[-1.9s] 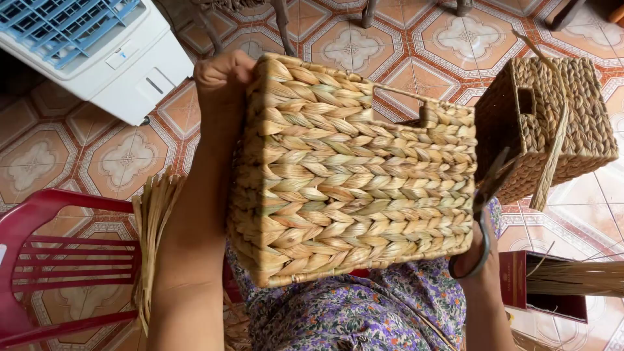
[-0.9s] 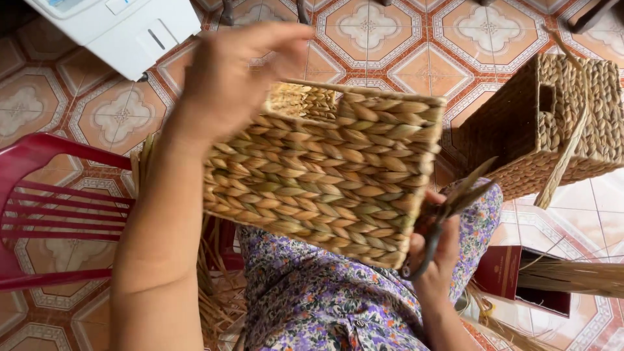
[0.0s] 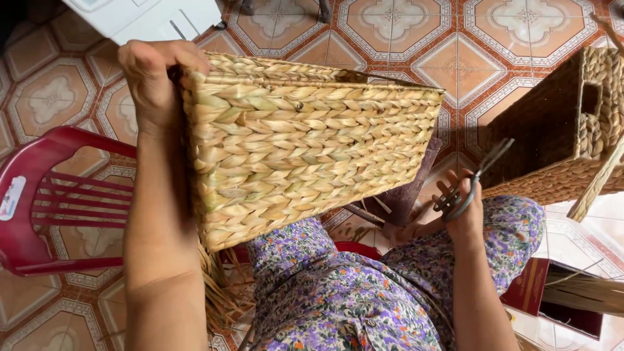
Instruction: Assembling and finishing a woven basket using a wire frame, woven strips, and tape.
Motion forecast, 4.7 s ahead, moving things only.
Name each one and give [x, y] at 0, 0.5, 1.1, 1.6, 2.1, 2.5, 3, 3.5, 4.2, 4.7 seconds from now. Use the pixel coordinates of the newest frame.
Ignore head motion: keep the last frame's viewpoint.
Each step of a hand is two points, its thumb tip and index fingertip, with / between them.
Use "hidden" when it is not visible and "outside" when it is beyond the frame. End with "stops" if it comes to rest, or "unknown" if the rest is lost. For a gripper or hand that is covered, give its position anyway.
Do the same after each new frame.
woven rectangular basket: [307, 146] [395, 150] [378, 138] [370, 124] [376, 117] [371, 123] [381, 129] [368, 133] [391, 128] [391, 128]
black-handled scissors: [470, 183] [530, 173] [514, 171] [492, 152] [492, 165] [492, 167] [497, 163] [498, 168] [557, 232] [569, 285]
thin fiber scrap: hidden hidden [434, 138] [434, 138] [434, 138] [426, 139] [393, 106] [167, 161] hidden hidden
left hand: [138, 59]/[200, 79] [292, 157]/[288, 160] [251, 137]/[237, 89] [281, 102]/[277, 59] [390, 134]/[392, 124] [416, 163]/[418, 159] [370, 109]/[369, 111] [179, 172]/[184, 174] [222, 206]/[218, 195] [253, 165]/[248, 154]
right hand: [468, 180]/[466, 170] [530, 169]/[510, 151] [509, 165]/[505, 150] [476, 192]/[479, 177] [475, 189]/[479, 178] [475, 195]/[475, 187] [475, 194]/[477, 184] [479, 189]/[479, 178] [562, 231]/[563, 219] [547, 293]/[580, 291]

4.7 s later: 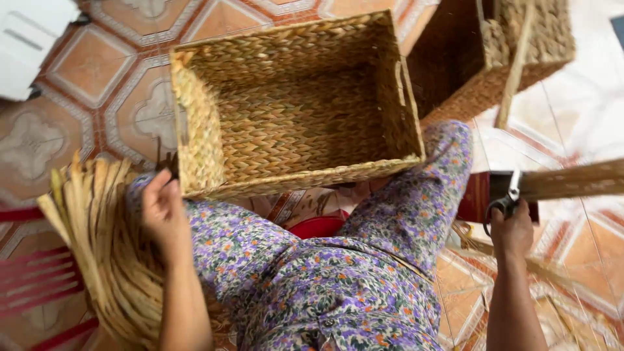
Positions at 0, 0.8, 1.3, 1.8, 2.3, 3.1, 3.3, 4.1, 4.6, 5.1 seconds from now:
woven rectangular basket: [297, 109] [287, 106] outside outside outside hidden hidden hidden [359, 8] [359, 8]
black-handled scissors: [509, 200] [436, 207] stops
left hand: [174, 187]/[164, 176] [191, 161]/[175, 136] [199, 84]/[171, 55] [269, 101]/[269, 91] [292, 125]/[294, 111] [60, 249]/[50, 245] outside outside outside outside
right hand: [494, 210]/[520, 200] [399, 117]/[402, 80] [431, 2]/outside outside [374, 15]/[352, 4] [306, 158]/[288, 147] [333, 135]/[322, 126] [310, 146]/[302, 138] [280, 140]/[270, 130] [328, 109]/[322, 99]

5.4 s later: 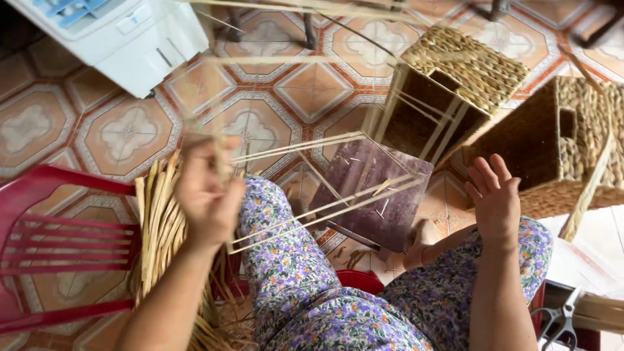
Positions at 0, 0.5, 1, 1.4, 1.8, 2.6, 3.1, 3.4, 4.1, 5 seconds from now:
small purple wooden stool: [371, 193] [371, 193] [371, 193] [371, 180] [381, 184] [384, 175] stops
nested wire basket frames: [312, 127] [403, 124] [378, 118] [323, 107] [268, 122] [426, 152] [405, 163] [398, 167] [421, 167] [417, 164]
left hand: [236, 178]/[228, 147] [300, 160]/[306, 146] [250, 170]/[256, 184] [168, 205]/[192, 219] [53, 270]/[114, 264] [281, 172]/[284, 191] [301, 169]/[312, 177] [290, 169]/[301, 164] [301, 190]/[302, 156] [282, 181]/[293, 179]
right hand: [519, 178]/[495, 156] [560, 193]/[515, 181] [449, 201]/[443, 195] [398, 197]/[399, 197] [367, 212]/[372, 179] [365, 266]/[357, 247] [566, 240]/[569, 228] [533, 202]/[508, 188] [552, 193]/[514, 181] [520, 192]/[512, 183]

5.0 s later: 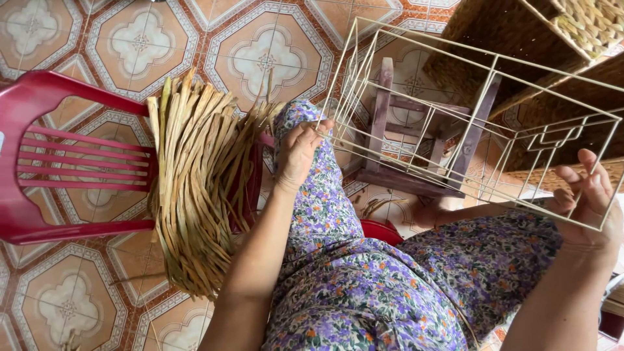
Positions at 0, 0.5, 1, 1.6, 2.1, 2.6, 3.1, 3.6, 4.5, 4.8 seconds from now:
nested wire basket frames: [473, 127] [479, 123] [474, 123] [476, 128] [495, 137] [493, 134] [486, 129] [484, 128] [488, 130] [497, 127]
left hand: [309, 129]/[321, 128] [312, 126]/[318, 126] [321, 136]/[324, 117] [329, 135]/[333, 124] [347, 135]/[349, 128] [345, 134]/[335, 133] [330, 131]/[327, 131] [323, 132]/[325, 133] [333, 138]/[332, 132] [331, 136]/[330, 132]
right hand: [592, 176]/[584, 164] [597, 181]/[587, 177] unknown

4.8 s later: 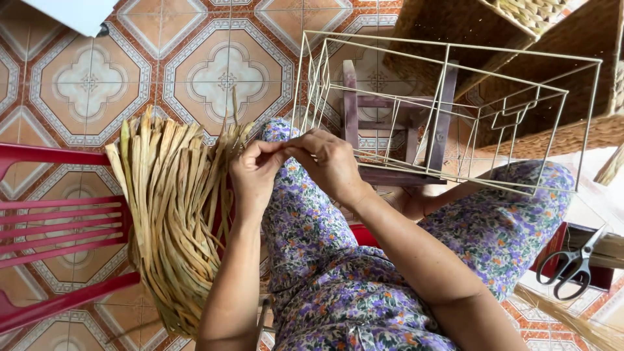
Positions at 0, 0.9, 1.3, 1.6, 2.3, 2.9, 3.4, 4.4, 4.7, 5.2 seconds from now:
left hand: [286, 150]/[284, 146] [288, 154]/[286, 152] [284, 150]/[284, 147] [271, 147]/[280, 147] [230, 148]/[239, 146] [297, 136]/[302, 134] [305, 141]/[310, 136] [310, 147]/[318, 136] [307, 144]/[316, 134] [312, 141]/[311, 133]
right hand: [291, 150]/[290, 142] [282, 135]/[286, 135] [277, 154]/[280, 140] [285, 148]/[291, 141] [345, 187]/[338, 175] [325, 131]/[317, 127] [324, 137]/[320, 140] [317, 142]/[315, 131] [324, 132]/[321, 129] [329, 133]/[328, 130]

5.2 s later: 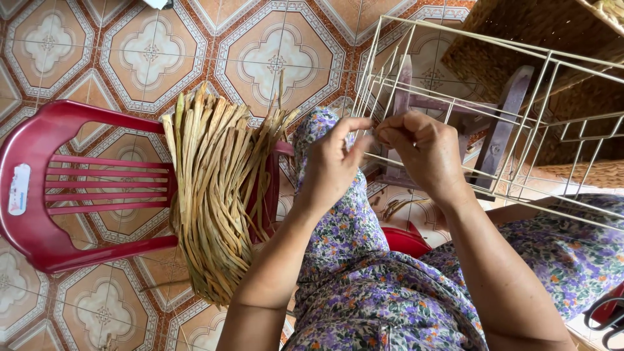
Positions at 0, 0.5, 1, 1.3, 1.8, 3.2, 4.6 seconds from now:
left hand: [365, 137]/[365, 130] [386, 159]/[384, 154] [387, 146]/[388, 152] [387, 138]/[390, 147] stops
right hand: [385, 131]/[383, 128] [400, 134]/[395, 132] [406, 140]/[403, 137] [404, 141]/[405, 139] [402, 144]/[397, 145] [400, 146]/[399, 148] [400, 153]/[395, 152]

